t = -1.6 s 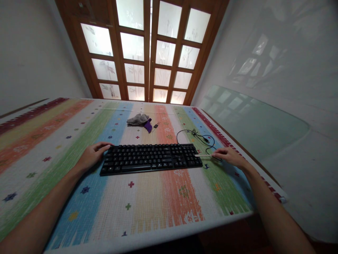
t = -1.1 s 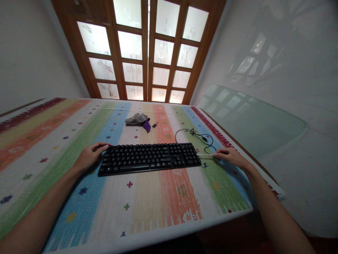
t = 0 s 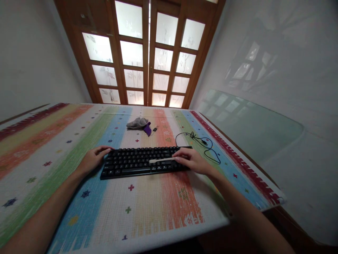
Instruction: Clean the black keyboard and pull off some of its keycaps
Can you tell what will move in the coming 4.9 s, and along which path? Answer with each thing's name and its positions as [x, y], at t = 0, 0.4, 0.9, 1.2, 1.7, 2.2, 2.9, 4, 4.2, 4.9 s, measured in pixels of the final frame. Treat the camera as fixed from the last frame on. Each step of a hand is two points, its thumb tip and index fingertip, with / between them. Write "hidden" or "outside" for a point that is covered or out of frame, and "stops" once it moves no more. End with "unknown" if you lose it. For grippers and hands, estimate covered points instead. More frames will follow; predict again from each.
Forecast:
white toothbrush with dark bristles: [163, 159] [117, 169] [109, 170] [109, 170] [114, 169] [128, 168] [146, 167] [165, 165] [168, 165] [176, 164]
right hand: [175, 159]/[173, 159] [133, 168]/[128, 168] [122, 168]/[120, 170] [123, 170]/[122, 172] [131, 170]/[129, 173] [143, 169]/[140, 171] [159, 167]/[156, 169] [178, 165]/[174, 167] [180, 164]/[176, 167] [187, 163]/[185, 167]

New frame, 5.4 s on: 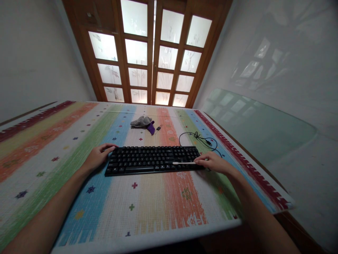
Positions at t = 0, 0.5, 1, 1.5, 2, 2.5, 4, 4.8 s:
white toothbrush with dark bristles: [184, 163] [186, 162] [190, 162] [195, 162] [199, 162] [205, 162] [208, 155] [155, 155]
right hand: [196, 162]/[193, 165] [197, 161]/[196, 166] [201, 161]/[201, 166] [206, 161]/[206, 166] [210, 160]/[209, 164] [215, 161]/[214, 165] [218, 154]/[220, 161] [169, 155]/[169, 156]

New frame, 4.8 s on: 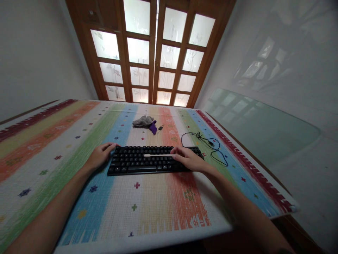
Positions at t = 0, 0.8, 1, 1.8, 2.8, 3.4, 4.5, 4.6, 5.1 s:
white toothbrush with dark bristles: [158, 155] [121, 148] [121, 148] [148, 147] [178, 148] [192, 149] [199, 131] [199, 133] [195, 136]
left hand: [117, 145]/[119, 148] [110, 139]/[120, 148] [111, 139]/[120, 148] [113, 140]/[119, 147] [115, 143]/[118, 146] [115, 142]/[116, 142] stops
right hand: [172, 156]/[172, 157] [137, 147]/[135, 146] [137, 147]/[135, 147] [161, 149]/[159, 149] [190, 148]/[189, 150] [203, 148]/[203, 151] [201, 139]/[201, 145] [201, 140]/[200, 146] [198, 143]/[197, 149]

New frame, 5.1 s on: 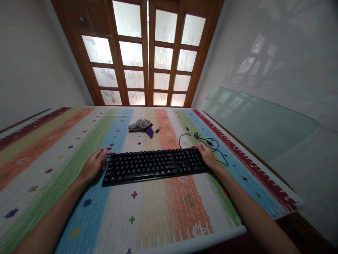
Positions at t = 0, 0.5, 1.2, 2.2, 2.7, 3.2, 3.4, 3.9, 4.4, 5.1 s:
white toothbrush with dark bristles: [193, 137] [194, 138] [175, 136] [143, 142] stops
purple keycap puller: [149, 132] [149, 132] [149, 132] [149, 130] [150, 127] [175, 136] [187, 140] [190, 143] [188, 145] [186, 149]
left hand: [109, 150]/[112, 149] [110, 150]/[113, 150] [109, 150]/[113, 154] [110, 149]/[114, 156] [110, 149]/[114, 157] [111, 151]/[114, 158] [112, 153]/[114, 158] [111, 156]/[112, 157] [112, 156]/[114, 156] [108, 161]/[113, 161]
right hand: [197, 145]/[196, 150] [198, 145]/[198, 152] [184, 142]/[185, 147] [146, 134]/[148, 133] [152, 128]/[152, 128] [179, 135]/[177, 135] [192, 141]/[190, 140] [194, 145]/[192, 144] [192, 146]/[192, 146] [192, 149]/[191, 149]

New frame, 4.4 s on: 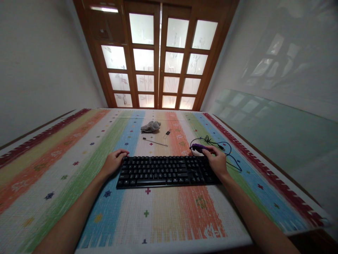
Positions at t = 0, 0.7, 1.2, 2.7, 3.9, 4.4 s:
purple keycap puller: [199, 148] [197, 152] [195, 153] [125, 153] stops
right hand: [203, 149]/[202, 149] [203, 152]/[202, 152] [199, 153]/[198, 154] [125, 155]/[128, 157] [126, 158]/[129, 154] [127, 156]/[131, 155]

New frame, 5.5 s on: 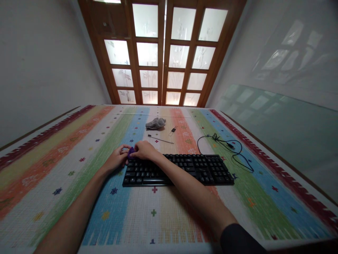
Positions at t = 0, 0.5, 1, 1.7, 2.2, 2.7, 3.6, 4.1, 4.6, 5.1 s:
purple keycap puller: [132, 152] [132, 151] [135, 149] [135, 153] [142, 149] [143, 152] [147, 153] [150, 149] [151, 153] [160, 146]
right hand: [131, 156]/[135, 153] [132, 154]/[135, 153] [135, 151]/[139, 150] [136, 155]/[139, 154] [141, 149]/[146, 149] [144, 153]/[147, 155] [148, 155]/[150, 155] [151, 150]/[150, 148] [152, 154]/[152, 153] [161, 148]/[158, 146]

